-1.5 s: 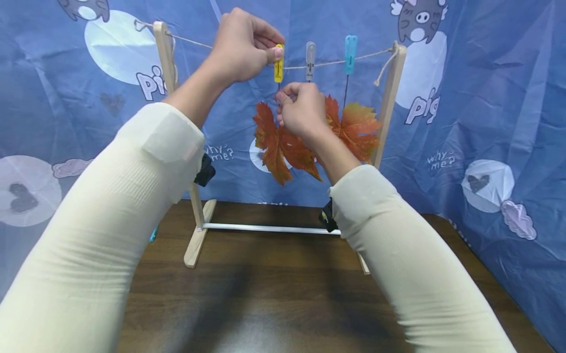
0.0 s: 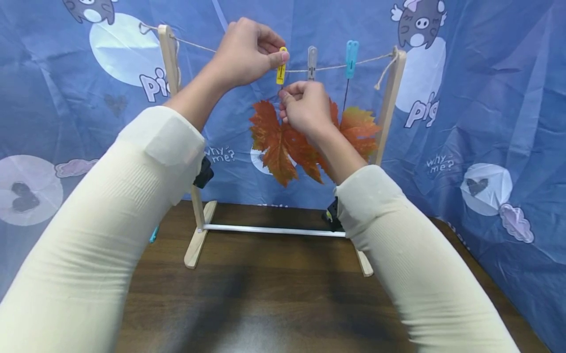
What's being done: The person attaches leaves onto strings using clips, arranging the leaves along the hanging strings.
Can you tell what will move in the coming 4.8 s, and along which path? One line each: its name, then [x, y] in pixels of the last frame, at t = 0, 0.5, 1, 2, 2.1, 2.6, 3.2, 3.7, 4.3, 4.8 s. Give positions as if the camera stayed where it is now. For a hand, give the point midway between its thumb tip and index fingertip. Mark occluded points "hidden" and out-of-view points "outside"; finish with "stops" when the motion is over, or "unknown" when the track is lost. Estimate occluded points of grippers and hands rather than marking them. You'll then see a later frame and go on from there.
left hand: [284, 57] [275, 43] [255, 48] [167, 156] [166, 166] [161, 198] [161, 218] stops
right hand: [277, 98] [283, 94] [303, 95] [392, 181] [391, 192] [386, 228] [379, 256] [382, 260] [377, 265] [375, 265]

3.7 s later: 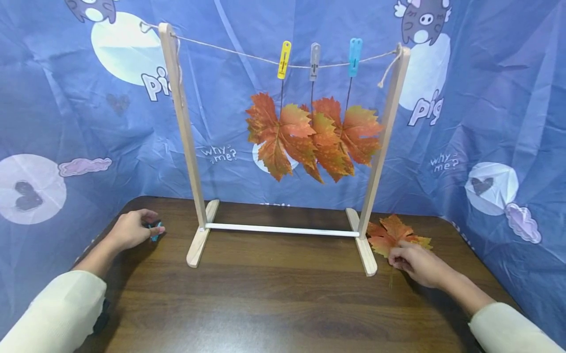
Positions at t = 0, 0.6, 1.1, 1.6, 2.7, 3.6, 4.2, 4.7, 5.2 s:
light blue clothespin: [155, 232] [156, 232] [155, 231] [155, 232] [157, 226] [165, 211] [176, 191] [196, 175] [211, 150]
orange maple leaf: [396, 236] [398, 236] [399, 237] [406, 238] [407, 245] [385, 265] [358, 263] [322, 255] [291, 245]
left hand: [164, 220] [165, 220] [165, 219] [165, 219] [164, 215] [173, 200] [185, 183] [199, 166] [215, 142]
right hand: [386, 260] [380, 266] [378, 265] [374, 261] [374, 254] [348, 233] [318, 224] [291, 210] [270, 196]

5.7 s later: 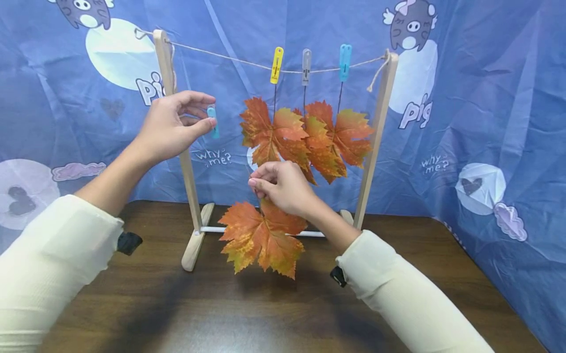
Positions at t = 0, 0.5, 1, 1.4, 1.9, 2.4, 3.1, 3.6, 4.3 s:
light blue clothespin: [213, 122] [222, 92] [230, 53] [241, 38] [237, 47] [238, 58] [238, 64] [237, 62] [236, 60]
orange maple leaf: [264, 236] [252, 215] [249, 189] [244, 173] [244, 167] [243, 165] [245, 158] [238, 153] [240, 151]
left hand: [218, 115] [223, 85] [231, 49] [240, 27] [237, 42] [239, 52] [239, 60] [237, 57] [236, 54]
right hand: [249, 182] [243, 157] [243, 135] [241, 120] [242, 116] [240, 114] [236, 101] stops

